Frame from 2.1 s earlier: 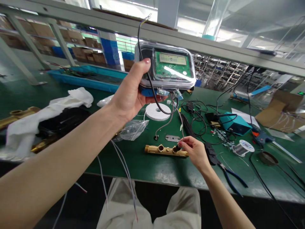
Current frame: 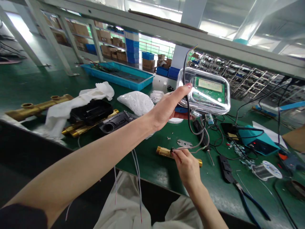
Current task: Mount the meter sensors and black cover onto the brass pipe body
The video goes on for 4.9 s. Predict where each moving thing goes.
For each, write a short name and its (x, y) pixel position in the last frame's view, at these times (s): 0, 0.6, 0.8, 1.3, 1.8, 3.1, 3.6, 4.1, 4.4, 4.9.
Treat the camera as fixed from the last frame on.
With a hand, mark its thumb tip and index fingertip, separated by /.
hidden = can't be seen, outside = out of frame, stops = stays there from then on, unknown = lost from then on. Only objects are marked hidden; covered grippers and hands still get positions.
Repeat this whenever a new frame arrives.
meter unit with clear cover and green circuit board: (204, 92) (195, 98) (191, 97) (185, 101) (178, 104) (166, 113) (171, 118) (174, 117) (175, 120) (174, 119)
black sensor on grey cable: (172, 151) (173, 151) (178, 150) (175, 152) (173, 152) stops
left hand: (193, 85)/(200, 91) (186, 90)/(191, 98) (181, 90)/(188, 98) (175, 96)/(181, 103) (170, 99)/(176, 104) (158, 110)/(163, 113) (164, 113)/(167, 118) (169, 112)/(170, 118) (168, 118)/(164, 121) (165, 142)/(164, 143)
right hand: (175, 153)/(173, 152) (179, 149)/(175, 150) (182, 149)/(180, 150) (179, 151)/(177, 151) (175, 149)/(175, 154) (173, 150)/(172, 152) stops

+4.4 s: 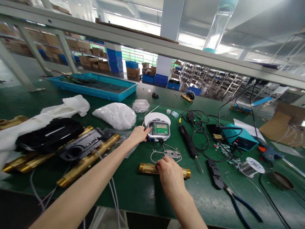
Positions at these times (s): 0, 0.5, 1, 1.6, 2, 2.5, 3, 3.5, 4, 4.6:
slotted metal plate: (172, 154) (172, 154) (172, 154) (172, 154) (173, 154) (186, 157) (170, 166) (170, 168) (169, 169) (167, 167)
left hand: (151, 129)/(148, 133) (146, 160)/(146, 161) (152, 183)/(160, 173) (153, 182)/(161, 175) (153, 185)/(162, 178) (154, 184)/(161, 178) (152, 187)/(160, 179) (152, 189)/(160, 181) (151, 190)/(159, 183) (160, 175)/(162, 163)
right hand: (159, 165)/(156, 168) (159, 165)/(157, 167) (160, 167)/(157, 169) (186, 157)/(184, 152) (177, 161)/(179, 155) (192, 158)/(192, 161) (175, 165)/(177, 168) (174, 166)/(177, 170) (173, 167)/(176, 169) (170, 165)/(171, 166)

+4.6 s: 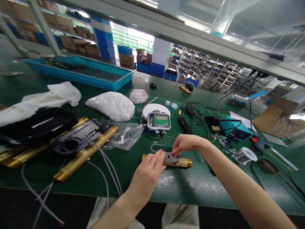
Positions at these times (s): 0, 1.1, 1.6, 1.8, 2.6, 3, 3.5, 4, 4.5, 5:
left hand: (163, 166)/(165, 154) (167, 161)/(169, 153) (166, 162)/(169, 154) (166, 162)/(169, 155) (167, 163)/(170, 154) (162, 178)/(170, 162) (160, 179)/(168, 163) (160, 177)/(169, 162) stops
right hand: (172, 156)/(174, 157) (183, 152)/(182, 153) (183, 154)/(181, 152) (180, 153)/(178, 150) (180, 164)/(181, 155) (171, 165)/(168, 156) (171, 165)/(168, 157) (170, 165)/(168, 157) (179, 132)/(177, 133) (182, 127)/(189, 127)

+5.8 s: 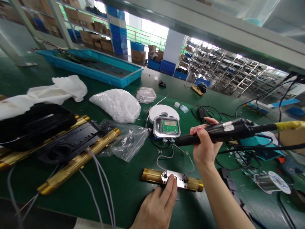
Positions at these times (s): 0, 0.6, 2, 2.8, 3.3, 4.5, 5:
slotted metal plate: (175, 178) (175, 179) (178, 183) (178, 183) (178, 183) (183, 181) (184, 181)
black electric screwdriver: (217, 133) (229, 138) (246, 145) (285, 185) (294, 197) outside (294, 181)
small silver screw: hidden hidden hidden (173, 178) (176, 189) (207, 207) hidden
left hand: (165, 200)/(176, 183) (170, 201)/(177, 184) (162, 151)/(162, 153) (174, 177)/(170, 177) (174, 182)/(170, 183) (181, 185)/(186, 175) (180, 185)/(185, 177)
right hand: (199, 129)/(208, 119) (214, 133)/(221, 121) (232, 136)/(241, 127) outside outside (288, 191)/(282, 171) (227, 178)/(236, 158)

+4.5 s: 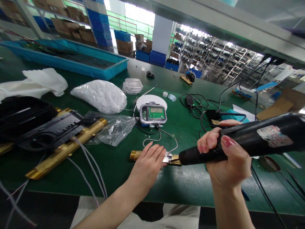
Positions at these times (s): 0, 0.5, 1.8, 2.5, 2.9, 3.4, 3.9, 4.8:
slotted metal plate: (166, 157) (167, 157) (159, 156) stops
black electric screwdriver: (243, 141) (217, 124) (222, 124) (208, 122) (213, 123) (216, 123) (207, 124) (207, 126)
left hand: (163, 160)/(168, 152) (163, 161)/(167, 154) (149, 165)/(153, 144) (151, 164)/(152, 154) (146, 140)/(147, 137) (149, 136)/(150, 138) (146, 135)/(145, 138) (146, 148)/(155, 149)
right hand: (223, 138)/(224, 127) (180, 135)/(188, 119) (211, 122)/(216, 105) (198, 122)/(203, 108) (204, 121)/(209, 109) (204, 122)/(210, 110) (208, 120)/(213, 108) (194, 123)/(201, 113)

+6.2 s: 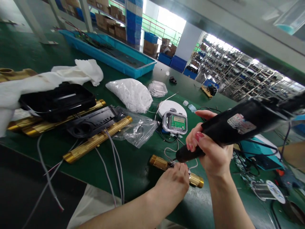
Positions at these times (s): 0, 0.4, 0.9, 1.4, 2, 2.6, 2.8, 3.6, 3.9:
black electric screwdriver: (226, 129) (223, 131) (250, 139) outside outside outside outside outside outside
small silver screw: hidden hidden hidden hidden (176, 144) (195, 171) (215, 180) (221, 184) (214, 182)
left hand: (180, 177)/(186, 168) (181, 176)/(186, 166) (181, 179)/(187, 171) (165, 141)/(164, 143) (176, 144)/(173, 145) (193, 169)/(194, 173) (194, 170)/(196, 175) (185, 182)/(189, 171) (184, 182)/(188, 171)
right hand: (197, 134)/(199, 117) (197, 136)/(202, 125) (222, 141)/(224, 124) outside outside (292, 181)/(302, 174) (294, 183)/(304, 175) (283, 180)/(291, 170) (269, 172)/(278, 163)

